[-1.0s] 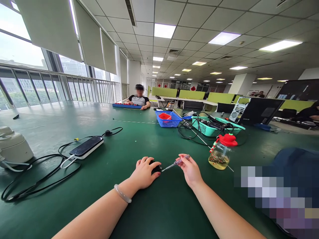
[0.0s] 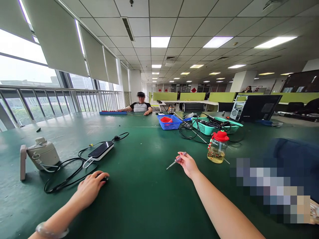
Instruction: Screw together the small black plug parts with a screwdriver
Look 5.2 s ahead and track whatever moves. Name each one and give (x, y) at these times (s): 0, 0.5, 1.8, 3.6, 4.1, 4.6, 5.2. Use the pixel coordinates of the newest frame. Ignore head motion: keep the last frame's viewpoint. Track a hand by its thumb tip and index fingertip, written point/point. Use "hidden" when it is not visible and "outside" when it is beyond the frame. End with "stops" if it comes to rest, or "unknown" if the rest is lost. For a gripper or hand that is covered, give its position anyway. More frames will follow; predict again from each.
black plug housing: (103, 179) (93, 179) (87, 179) (89, 182) (90, 178) (125, 172) (159, 165)
left hand: (104, 179)/(109, 177) (94, 180)/(98, 175) (88, 174)/(93, 171) (80, 186)/(76, 191) (92, 178)/(91, 173) unknown

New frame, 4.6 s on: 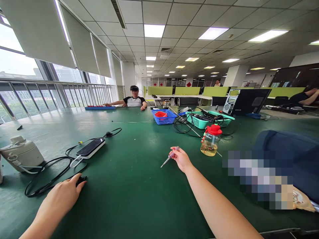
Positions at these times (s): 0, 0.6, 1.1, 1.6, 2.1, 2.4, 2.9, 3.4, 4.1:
clear-handled screwdriver: (170, 157) (170, 156) (174, 157) (168, 160) (169, 160) (166, 166) (166, 172) (166, 176) (167, 177)
black plug housing: (116, 170) (152, 161) (158, 165) stops
right hand: (172, 148)/(172, 149) (171, 147)/(172, 149) (174, 146)/(173, 149) (172, 149)/(172, 153) (171, 155)/(171, 167) (167, 171)/(168, 175) (163, 181)/(166, 182) (161, 185)/(166, 185) (160, 182)/(167, 185)

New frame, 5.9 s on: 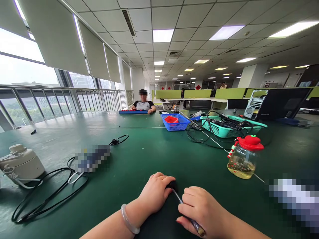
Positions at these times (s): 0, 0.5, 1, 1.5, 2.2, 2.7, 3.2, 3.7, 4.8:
clear-handled screwdriver: (188, 211) (182, 215) (181, 216) (183, 208) (185, 214) (184, 210) (184, 212) (184, 210) (184, 213)
right hand: (179, 215)/(187, 217) (177, 230)/(184, 222) (176, 226)/(178, 217) (179, 211)/(181, 213) (179, 217)/(182, 217) (179, 215)/(183, 216) stops

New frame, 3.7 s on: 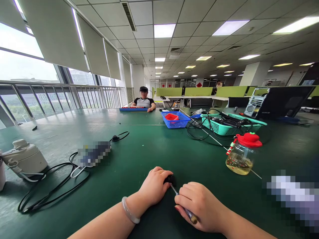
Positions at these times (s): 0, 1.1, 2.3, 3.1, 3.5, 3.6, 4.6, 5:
right hand: (179, 204)/(180, 208) (178, 205)/(181, 208) (180, 199)/(182, 205) stops

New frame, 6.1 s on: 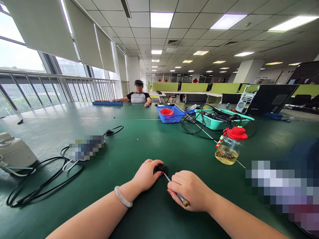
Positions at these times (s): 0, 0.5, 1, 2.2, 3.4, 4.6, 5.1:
clear-handled screwdriver: (175, 189) (176, 190) (175, 189) (176, 189) (179, 167) (178, 163) (178, 162)
right hand: (171, 189)/(174, 194) (171, 190)/(175, 195) (170, 188)/(174, 192) (173, 190)/(176, 194) (176, 163)/(178, 167) (180, 159)/(178, 159) (180, 157)/(179, 160)

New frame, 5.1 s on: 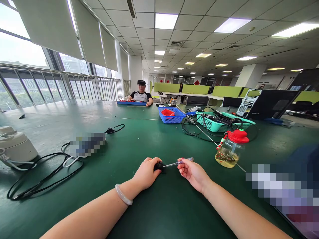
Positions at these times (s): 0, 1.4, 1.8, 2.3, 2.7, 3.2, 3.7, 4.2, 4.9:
clear-handled screwdriver: (178, 163) (179, 161) (177, 161) (178, 161) (178, 159) (179, 158) (179, 158) (179, 158) (175, 169)
left hand: (159, 171)/(162, 163) (159, 171)/(162, 162) (158, 171)/(162, 162) (159, 171)/(162, 161) (159, 171)/(160, 155) (160, 171)/(160, 154) (160, 171)/(161, 156) (159, 173)/(161, 156) (160, 172)/(163, 163)
right hand: (180, 158)/(179, 160) (182, 158)/(179, 159) (179, 160)/(176, 160) (180, 159)/(176, 159) (181, 157)/(178, 156) (182, 157)/(178, 155) (183, 157)/(179, 155) (181, 159)/(177, 157) (174, 169)/(170, 169)

